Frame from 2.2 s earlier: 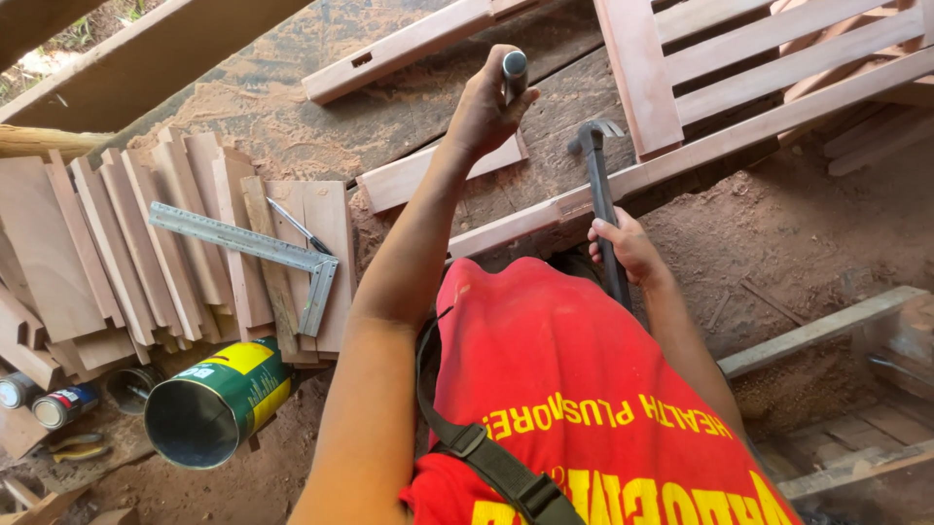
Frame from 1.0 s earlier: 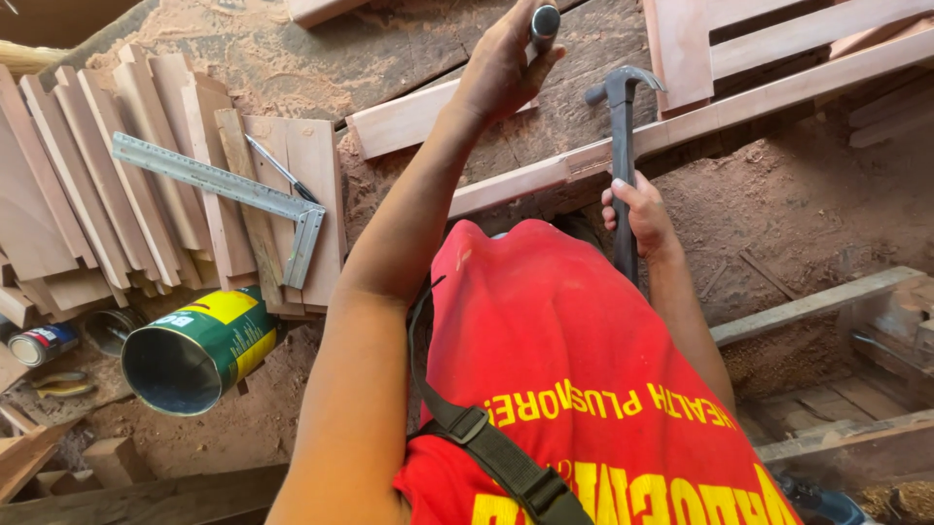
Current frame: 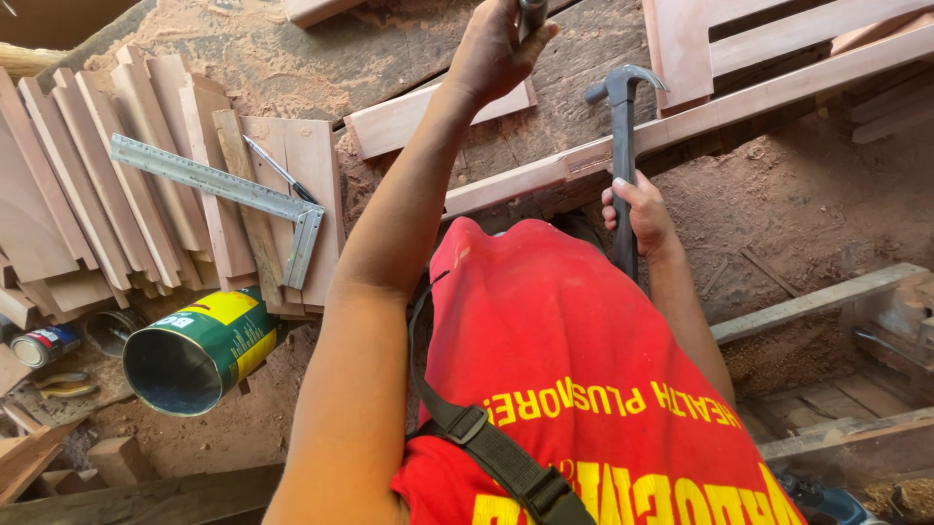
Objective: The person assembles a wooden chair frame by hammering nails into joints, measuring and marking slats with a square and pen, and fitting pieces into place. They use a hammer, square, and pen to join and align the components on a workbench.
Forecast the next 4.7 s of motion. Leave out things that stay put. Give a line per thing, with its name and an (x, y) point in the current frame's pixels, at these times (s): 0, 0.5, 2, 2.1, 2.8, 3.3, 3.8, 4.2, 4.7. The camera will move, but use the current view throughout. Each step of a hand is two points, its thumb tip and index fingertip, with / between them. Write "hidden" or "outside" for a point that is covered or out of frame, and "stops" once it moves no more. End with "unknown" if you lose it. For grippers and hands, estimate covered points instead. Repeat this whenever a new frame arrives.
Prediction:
claw hammer: (623, 153) (623, 152) (777, 67) (769, 82) (868, 178) (606, 48) (625, 116) (645, 118) (593, 36)
black-handled chisel: (531, 20) (539, 25) (531, 31) (533, 29) (537, 37) (531, 11) outside outside outside
left hand: (552, 26)/(537, 20) (556, 43)/(549, 3) (553, 43)/(547, 15) (553, 45)/(548, 14) (557, 49)/(551, 18) (552, 50)/(549, 6) (550, 12)/outside (553, 21)/outside (546, 30)/outside
right hand: (618, 182)/(611, 168) (617, 182)/(610, 167) (723, 116)/(807, 59) (715, 118)/(799, 68) (750, 168)/(750, 182) (616, 146)/(645, 84) (624, 197)/(653, 148) (635, 192)/(671, 142) (618, 131)/(646, 78)

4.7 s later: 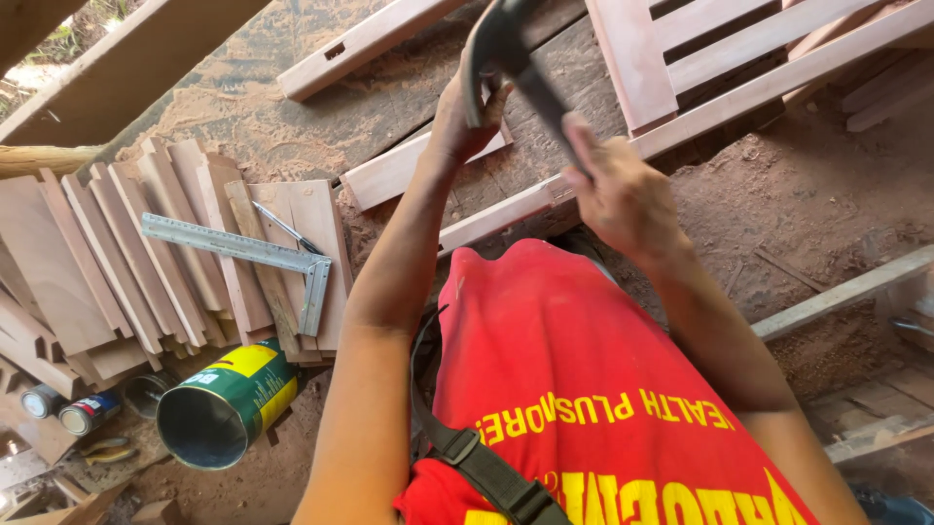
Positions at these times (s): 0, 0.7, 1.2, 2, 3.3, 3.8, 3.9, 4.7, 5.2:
claw hammer: (537, 90) (622, 166) (622, 167) (644, 115) (602, 101) (584, 133) (591, 148) (606, 162) (603, 171)
black-handled chisel: (485, 53) (478, 36) (496, 56) (505, 76) (500, 85) (434, 59) (443, 54) (482, 68) (480, 69)
left hand: (507, 87)/(489, 48) (506, 55)/(476, 11) (515, 77)/(496, 35) (521, 90)/(511, 53) (514, 97)/(505, 61) (468, 60)/(438, 40) (475, 61)/(445, 35) (501, 91)/(477, 39) (499, 91)/(478, 43)
right hand: (576, 165)/(586, 119) (624, 226)/(644, 182) (620, 227)/(645, 183) (642, 183)/(669, 127) (605, 181)/(620, 131) (596, 198)/(612, 148) (601, 208)/(618, 159) (606, 222)/(631, 179) (604, 230)/(626, 187)

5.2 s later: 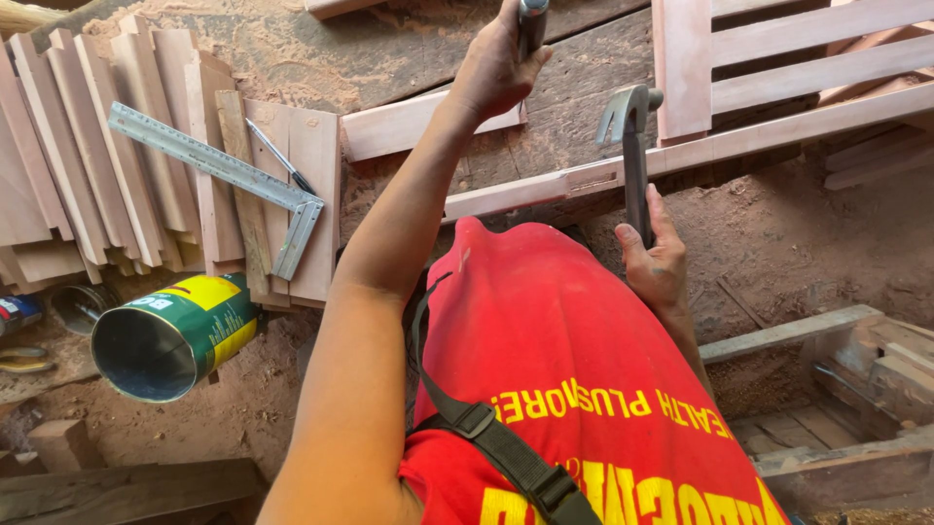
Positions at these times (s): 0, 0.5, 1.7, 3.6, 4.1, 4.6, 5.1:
claw hammer: (635, 168) (640, 148) (815, 142) (603, 79) (638, 127) (638, 128) (655, 103)
black-handled chisel: (531, 26) (540, 67) (531, 75) hidden outside (528, 12) (535, 30)
left hand: (544, 57)/outside (550, 86)/(549, 49) (545, 90)/(540, 56) (541, 80)/(547, 52) (544, 8)/outside (547, 37)/outside (551, 54)/outside
right hand: (623, 229)/(652, 189) (628, 209)/(664, 166) (716, 207)/(763, 162) (615, 181)/(663, 160) (624, 205)/(660, 156) (626, 209)/(661, 159) (643, 180)/(683, 123)

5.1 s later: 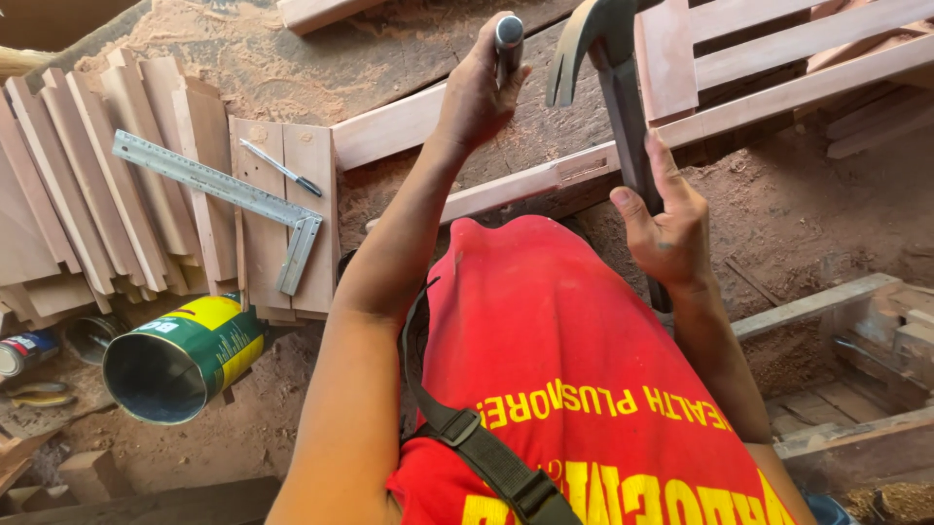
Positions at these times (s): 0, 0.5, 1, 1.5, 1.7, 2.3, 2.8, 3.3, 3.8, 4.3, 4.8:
claw hammer: (625, 114) (674, 87) (700, 89) (700, 89) (651, 134) (789, 140) outside (590, 134) (521, 208) (332, 247) (352, 244)
black-handled chisel: (508, 48) (512, 65) (504, 68) (504, 55) (504, 49) (505, 32) (507, 59) (528, 103) (385, 21) (325, 254) (227, 239)
left hand: (526, 70)/(509, 17) (530, 89)/(516, 60) (520, 91)/(519, 53) (524, 95)/(514, 85) (516, 108)/(511, 93) (531, 49)/(517, 8) (528, 79)/(523, 39) (519, 90)/(528, 67) (425, 48)/(412, 42) (341, 272)/(331, 269) (252, 261)/(235, 265)
right hand: (620, 188)/(653, 131) (631, 179)/(677, 131) (643, 186)/(690, 130) (610, 202)/(652, 149) (587, 192)/(603, 142) (641, 215)/(676, 164) (754, 222)/(926, 178) (596, 187)/(623, 134) (568, 224)/(591, 176) (475, 212)/(447, 170) (491, 220)/(473, 171)

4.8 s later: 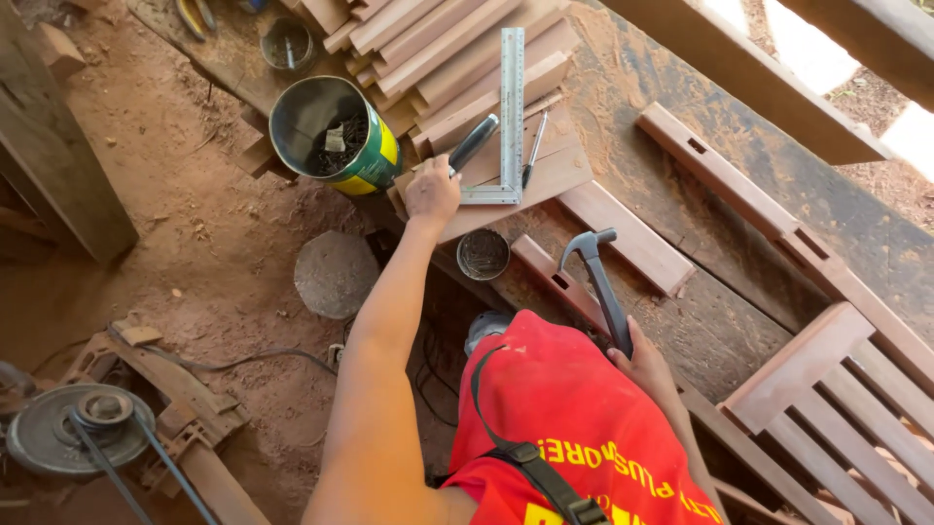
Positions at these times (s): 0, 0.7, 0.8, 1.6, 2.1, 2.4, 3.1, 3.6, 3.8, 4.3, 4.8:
claw hammer: (603, 289) (633, 171) (654, 148) (655, 158) stops
black-handled chisel: (464, 150) (463, 173) stops
short wooden cross slat: (625, 238) (625, 238) (625, 238) (668, 312) (736, 332) (734, 333) (717, 346) (741, 333) (746, 333) (753, 335) (753, 337)
left hand: (458, 179)/(446, 166) (556, 255)/(556, 235) (566, 292)/(567, 272) (526, 284)/(550, 269) (594, 320)/(608, 285) (743, 369)/(734, 345) (715, 340)/(741, 354) (616, 366)/(642, 340) (612, 361)/(639, 341) stops
right hand: (608, 356)/(629, 318) (634, 254)/(652, 218) (663, 237)/(683, 201) (670, 376)/(703, 355) (690, 384)/(731, 389) (720, 408)/(710, 382) (701, 415)/(748, 383) (699, 356)/(753, 361) (699, 352)/(754, 361) stops

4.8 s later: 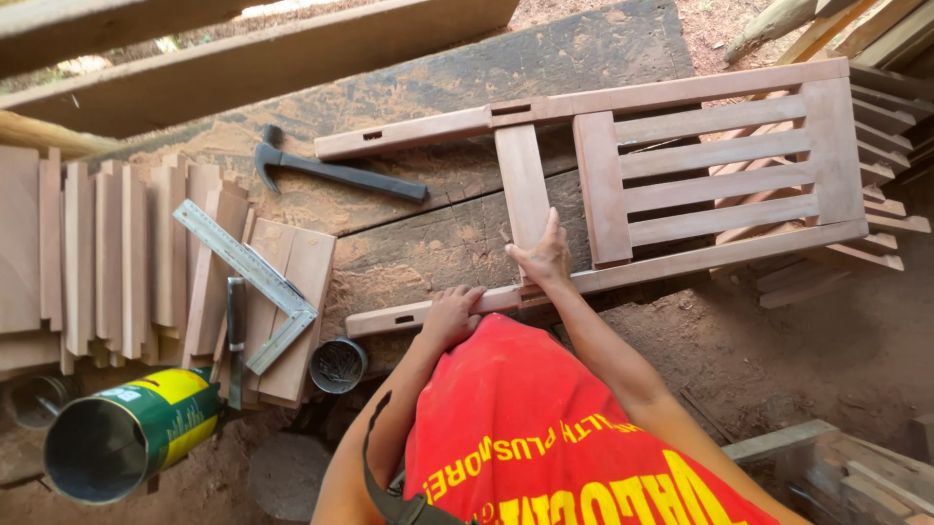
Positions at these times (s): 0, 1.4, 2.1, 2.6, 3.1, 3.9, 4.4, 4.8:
short wooden cross slat: (525, 201) (531, 204) (529, 198) (524, 196) (510, 191) (510, 191) (496, 190) (512, 206)
slatted wooden chair frame: (603, 188) (603, 188) (603, 188) (603, 188) (603, 188) (603, 188) (576, 169) (592, 188)
left hand: (477, 315)/(483, 288) (478, 323)/(484, 292) (477, 311)/(482, 293) (475, 325)/(482, 296) (433, 288)/(418, 271) (390, 248)/(385, 237) (386, 159)/(377, 120) (381, 152)/(386, 134)
right hand: (510, 247)/(554, 207) (544, 238)/(544, 240) (540, 241)/(538, 240) (538, 250)/(544, 249) (588, 255)/(596, 239) (560, 276)/(567, 257) (571, 309)/(594, 307) (541, 298)/(558, 300)

